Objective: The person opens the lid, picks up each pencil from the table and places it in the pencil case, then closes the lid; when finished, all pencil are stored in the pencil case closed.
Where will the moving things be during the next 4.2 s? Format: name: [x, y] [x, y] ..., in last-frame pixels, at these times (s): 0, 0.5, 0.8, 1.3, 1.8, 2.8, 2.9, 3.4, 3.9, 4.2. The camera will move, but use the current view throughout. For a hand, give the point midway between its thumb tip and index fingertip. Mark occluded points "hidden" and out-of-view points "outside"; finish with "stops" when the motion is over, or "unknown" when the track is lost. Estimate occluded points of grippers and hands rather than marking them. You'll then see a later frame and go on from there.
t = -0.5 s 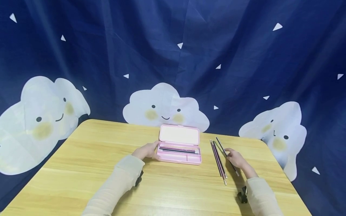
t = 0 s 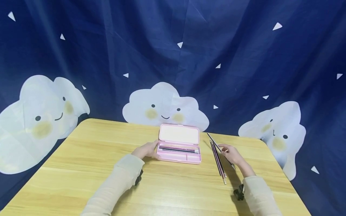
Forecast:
dark pencil: [221, 151] [211, 149] [207, 151] [198, 150] [191, 149] [180, 149] stops
right hand: [220, 150] [211, 149] [205, 150] [196, 149] [190, 149] [179, 151] [178, 151] [179, 151] [182, 149] [185, 148]

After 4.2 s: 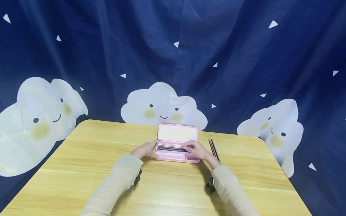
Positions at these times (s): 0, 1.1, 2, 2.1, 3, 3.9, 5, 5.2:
dark pencil: [217, 156] [217, 156] [217, 156] [217, 156] [220, 158] [221, 154] [203, 146] [200, 146]
right hand: [183, 148] [198, 147] [213, 150] [215, 150] [219, 155] [219, 153] [200, 145] [197, 146]

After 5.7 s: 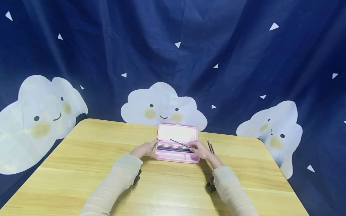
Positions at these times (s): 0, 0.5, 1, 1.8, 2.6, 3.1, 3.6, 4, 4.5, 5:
dark pencil: [189, 147] [181, 148] [177, 147] [177, 148] [177, 148] [177, 148] hidden hidden hidden hidden
right hand: [188, 148] [182, 149] [177, 148] [179, 148] [194, 144] [201, 146] [210, 149] [215, 156] [217, 153] [218, 156]

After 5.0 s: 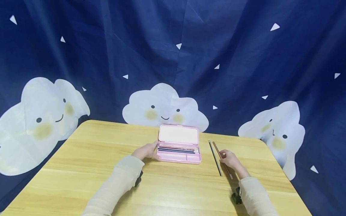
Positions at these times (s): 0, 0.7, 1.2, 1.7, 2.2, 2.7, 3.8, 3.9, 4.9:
red pencil: [223, 160] [220, 154] [208, 150] [195, 150] [183, 149] [178, 147] stops
right hand: [220, 157] [218, 152] [206, 149] [194, 150] [185, 151] [181, 150] [177, 149] [178, 149] [185, 147]

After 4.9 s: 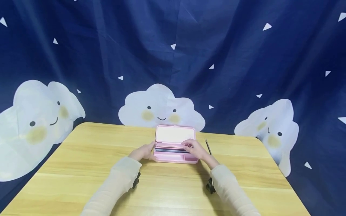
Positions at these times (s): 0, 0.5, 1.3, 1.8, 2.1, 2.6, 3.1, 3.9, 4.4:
pair of dark pencils: [210, 152] [210, 152] [210, 152] [210, 152] [210, 152] [211, 157] [211, 155] [211, 150] [206, 147]
right hand: [181, 147] [191, 148] [201, 151] [207, 153] [209, 155] [210, 156] [210, 155] [210, 149] [203, 145]

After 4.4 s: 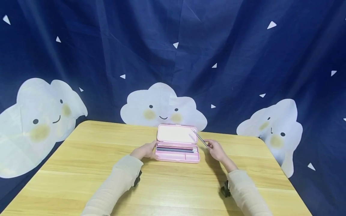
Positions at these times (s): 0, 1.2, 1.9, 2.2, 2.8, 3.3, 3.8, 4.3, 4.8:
pair of dark pencils: [208, 147] [182, 145] [177, 145] [177, 146] [176, 147] [176, 147] [176, 147] hidden hidden
right hand: [205, 145] [182, 147] [178, 146] [177, 146] [184, 145] [195, 139] [196, 139] stops

